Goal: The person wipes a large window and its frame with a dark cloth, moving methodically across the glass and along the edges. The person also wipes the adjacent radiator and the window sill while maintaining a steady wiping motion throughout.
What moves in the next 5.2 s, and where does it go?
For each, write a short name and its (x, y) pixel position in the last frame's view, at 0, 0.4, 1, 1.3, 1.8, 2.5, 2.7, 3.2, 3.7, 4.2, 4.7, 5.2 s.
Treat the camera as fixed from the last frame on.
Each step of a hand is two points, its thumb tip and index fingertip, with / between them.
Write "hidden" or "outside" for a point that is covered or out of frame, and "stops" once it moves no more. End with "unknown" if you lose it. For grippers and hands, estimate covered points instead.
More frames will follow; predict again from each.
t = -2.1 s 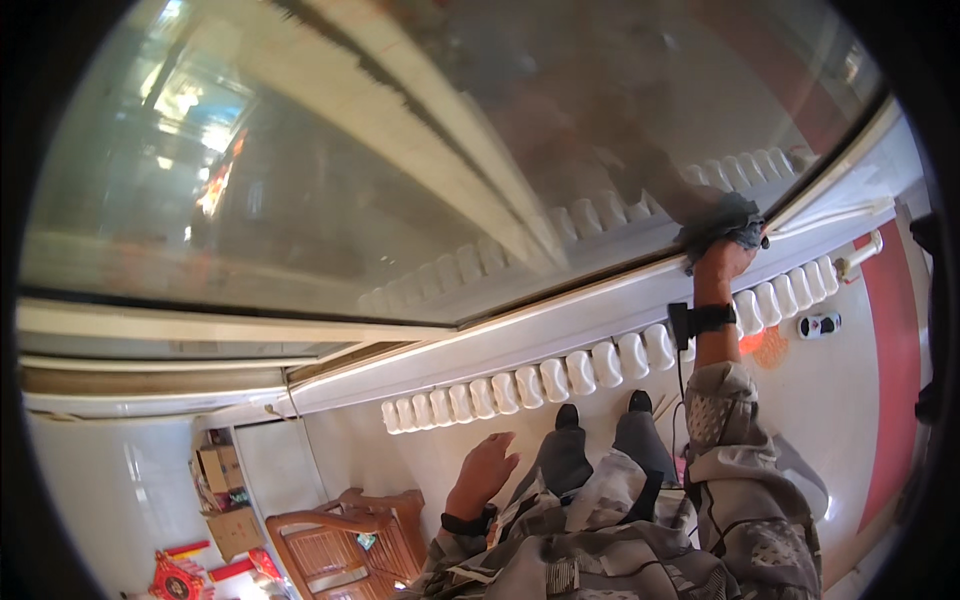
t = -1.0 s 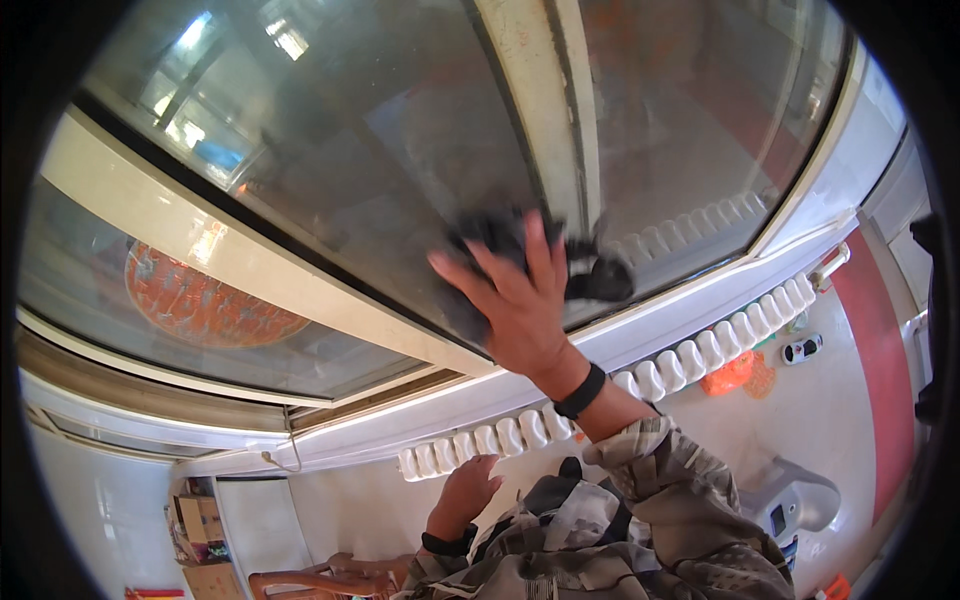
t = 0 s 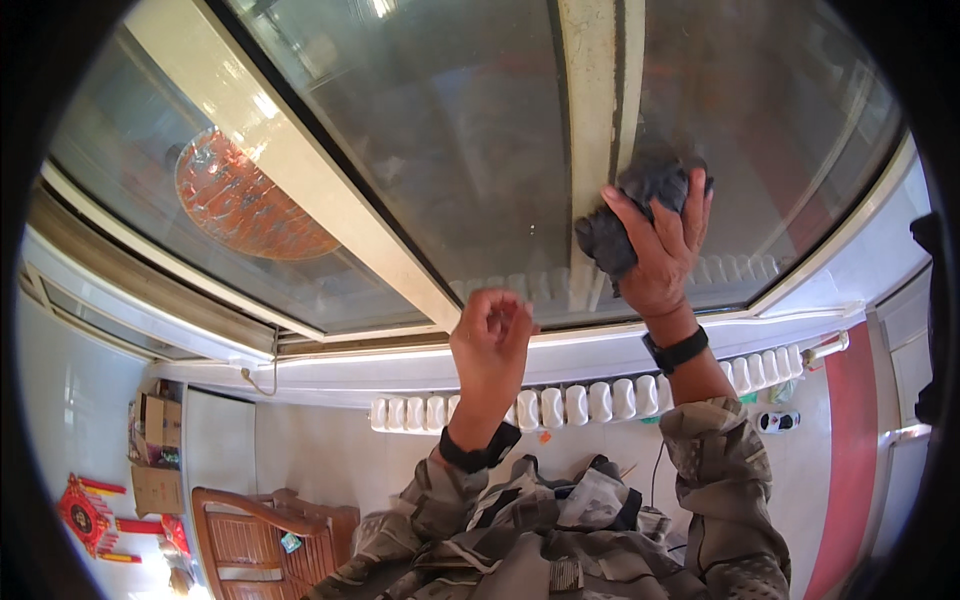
dark gray cloth: (636, 213) (727, 169) (725, 173) (726, 174) (723, 173) (723, 183) stops
left hand: (523, 304)/(515, 300) (524, 244)/(503, 252) (519, 234)/(496, 256) (515, 241)/(495, 254) (517, 236)/(494, 254) (437, 257)/(442, 267) (432, 249)/(441, 266) (432, 252)/(441, 272) (427, 250)/(431, 274) (431, 251)/(432, 274) (541, 262)/(531, 284) (495, 256)/(496, 272)
right hand: (609, 220)/(602, 183) (699, 162)/(725, 113) (701, 163)/(727, 121) (707, 169)/(728, 120) (709, 172)/(726, 122) (714, 172)/(725, 130) (718, 173)/(729, 130) (718, 176)/(727, 132) (715, 180)/(727, 135) (706, 170)/(725, 138) (708, 171)/(723, 129) (697, 167)/(718, 132)

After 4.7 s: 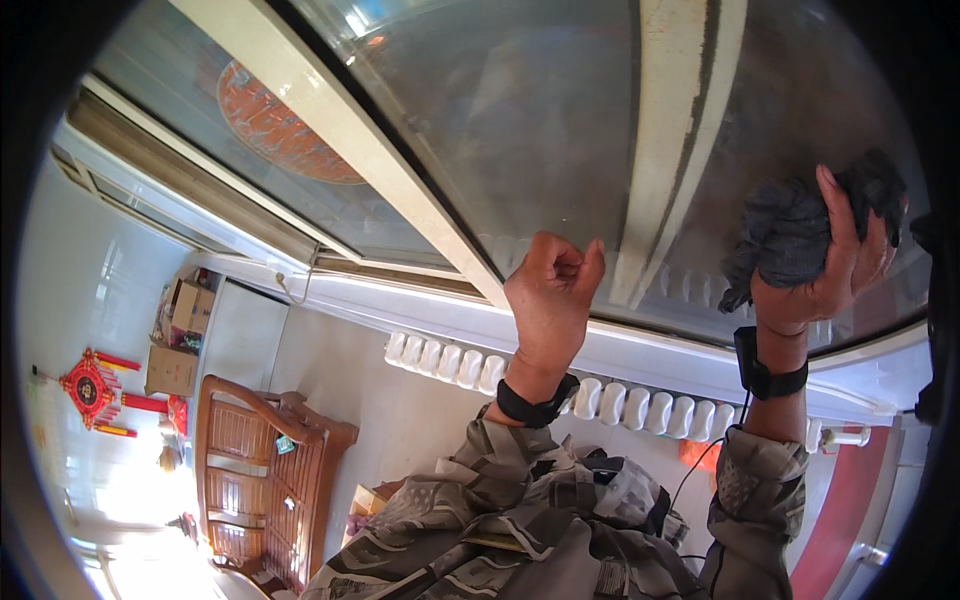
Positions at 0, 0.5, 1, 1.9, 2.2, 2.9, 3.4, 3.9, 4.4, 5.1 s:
dark gray cloth: (807, 225) (808, 227) (642, 70) (558, 256) (820, 136) (835, 164) (833, 152) (482, 33) (410, 159) (537, 293)
left hand: (588, 245)/(571, 265) (540, 226)/(537, 243) (554, 314)/(562, 314) (454, 363)/(470, 352) (535, 290)/(536, 286) (571, 208)/(552, 215) (537, 255)/(530, 242) (558, 358)/(553, 344) (512, 355)/(505, 340) (502, 295)/(526, 277)
right hand: (796, 207)/(824, 165) (784, 198)/(817, 166) (585, 79)/(582, 17) (561, 269)/(535, 256) (803, 95)/(821, 40) (805, 123)/(844, 88) (806, 113)/(837, 71) outside (414, 153)/(376, 136) (529, 337)/(515, 321)

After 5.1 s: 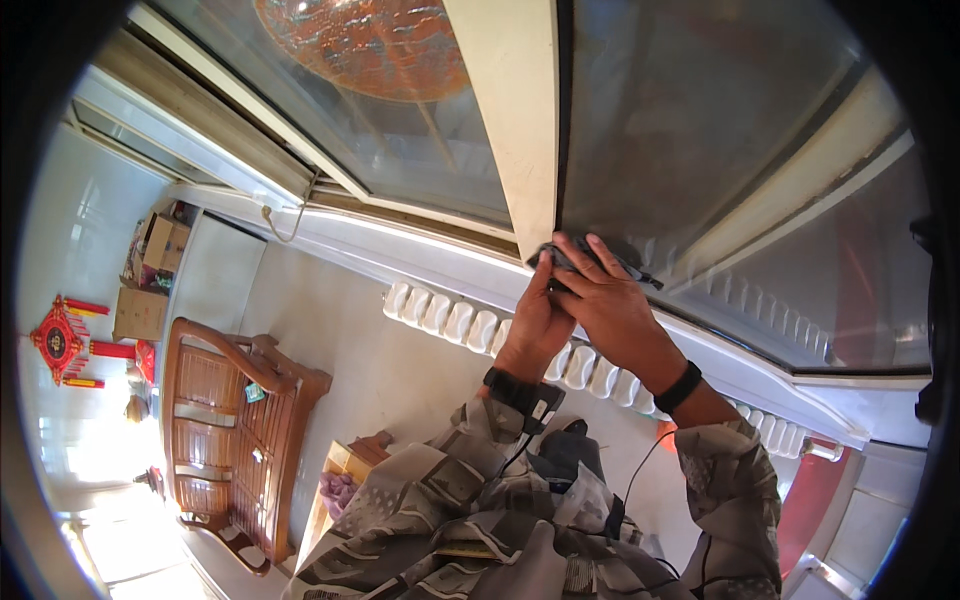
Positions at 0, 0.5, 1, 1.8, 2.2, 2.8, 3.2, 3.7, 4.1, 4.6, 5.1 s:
dark gray cloth: (582, 262) (537, 281) (549, 259) (557, 277) (603, 306) (546, 251) (584, 274) (608, 303) (560, 282) (602, 301) (697, 342)
left hand: (540, 258)/(567, 242) (553, 288)/(546, 260) (548, 239)/(537, 226) (550, 261)/(551, 258) (593, 286)/(600, 278) (544, 259)/(519, 223) (593, 290)/(585, 260) (607, 311)/(599, 283) (557, 270)/(541, 268) (612, 300)/(592, 288) (708, 356)/(711, 339)
right hand: (571, 309)/(556, 289) (656, 372)/(649, 356) (683, 426)/(680, 410) (660, 409)/(663, 387) (635, 313)/(625, 294) (566, 235)/(561, 231) (621, 287)/(610, 281) (627, 326)/(625, 312) (591, 295)/(593, 284) (633, 326)/(627, 314) (719, 361)/(707, 345)

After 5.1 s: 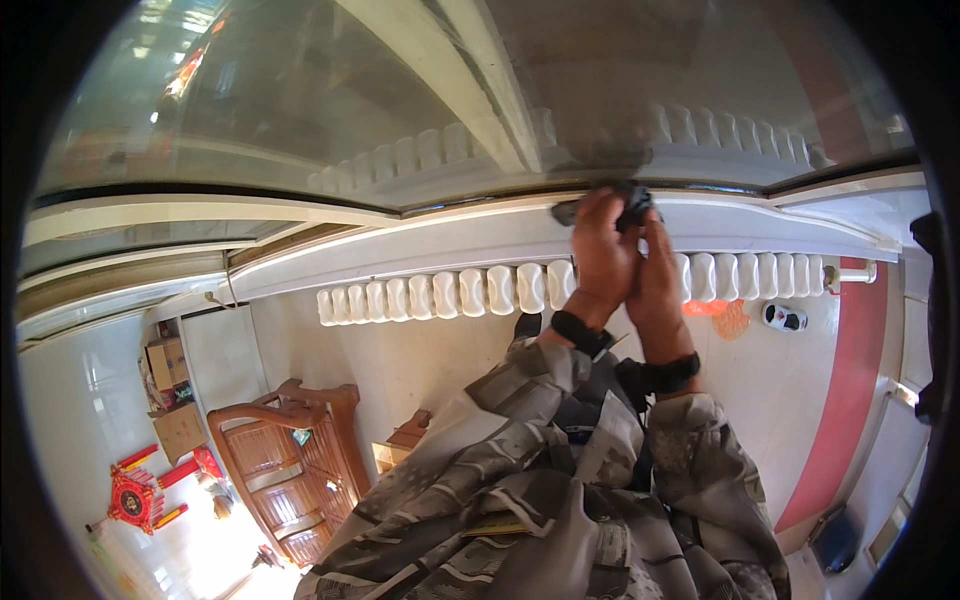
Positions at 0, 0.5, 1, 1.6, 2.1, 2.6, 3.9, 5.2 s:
dark gray cloth: (615, 206) (751, 207) (678, 206) (557, 205) (734, 200) (738, 205) (458, 217) (747, 206)
left hand: (634, 217)/(626, 196) (729, 252)/(736, 198) (658, 234)/(656, 196) (543, 222)/(530, 200) (725, 224)/(727, 190) (717, 229)/(725, 196) (445, 239)/(438, 217) (746, 217)/(751, 202)
right hand: (656, 216)/(636, 202) (761, 206)/(764, 194) (672, 197)/(694, 192) (558, 204)/(578, 197) (742, 195)/(740, 209) (740, 196)/(737, 209) (454, 211)/(471, 212) (754, 202)/(751, 213)

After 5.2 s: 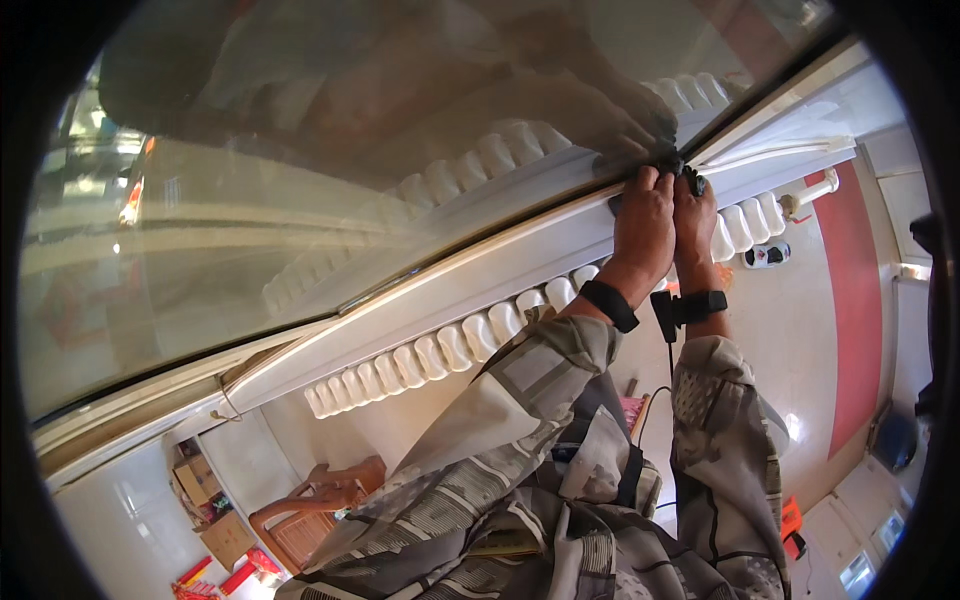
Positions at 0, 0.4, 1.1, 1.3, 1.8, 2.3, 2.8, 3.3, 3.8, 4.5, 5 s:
dark gray cloth: (670, 177) (586, 206) (369, 311) (381, 300) (568, 217) (676, 178) (512, 242) (346, 346) (413, 331) (737, 210) (723, 178)
left hand: (669, 192)/(671, 173) (567, 238)/(571, 207) (363, 328)/(352, 312) (379, 316)/(368, 302) (556, 226)/(555, 214) (676, 180)/(674, 174) (494, 262)/(493, 240) (331, 363)/(311, 343) (386, 337)/(381, 308) (515, 338)/(511, 316) (478, 388)/(472, 373)
right hand: (678, 169)/(680, 179) (586, 201)/(595, 214) (363, 307)/(378, 303) (382, 304)/(398, 297) (566, 215)/(576, 222) (679, 170)/(681, 178) (508, 234)/(518, 238) (351, 328)/(352, 330) (419, 323)/(418, 318) (735, 211)/(734, 190) (705, 188)/(730, 154)

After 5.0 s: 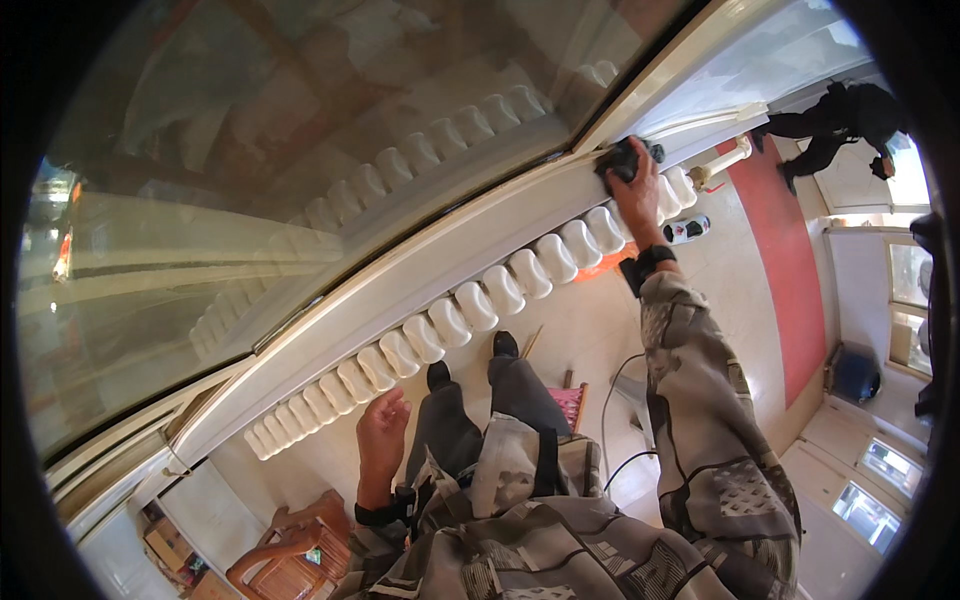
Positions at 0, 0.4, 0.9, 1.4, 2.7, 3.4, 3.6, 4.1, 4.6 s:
dark gray cloth: (627, 160) (493, 227) (315, 347) (271, 383) (216, 418) (272, 378) (263, 392) hidden hidden
left hand: (407, 405)/(398, 391) (404, 404)/(393, 385) (341, 444)/(329, 429) (311, 409)/(270, 387) (223, 415)/(208, 412) (279, 384)/(264, 369) (252, 402)/(241, 380) unknown
right hand: (609, 173)/(632, 136) (476, 247)/(485, 211) (317, 372)/(296, 348) (294, 404)/(262, 376) (510, 355)/(511, 337) (403, 369)/(402, 357) (418, 352)/(419, 336) (496, 316)/(493, 301) (550, 299)/(544, 288)

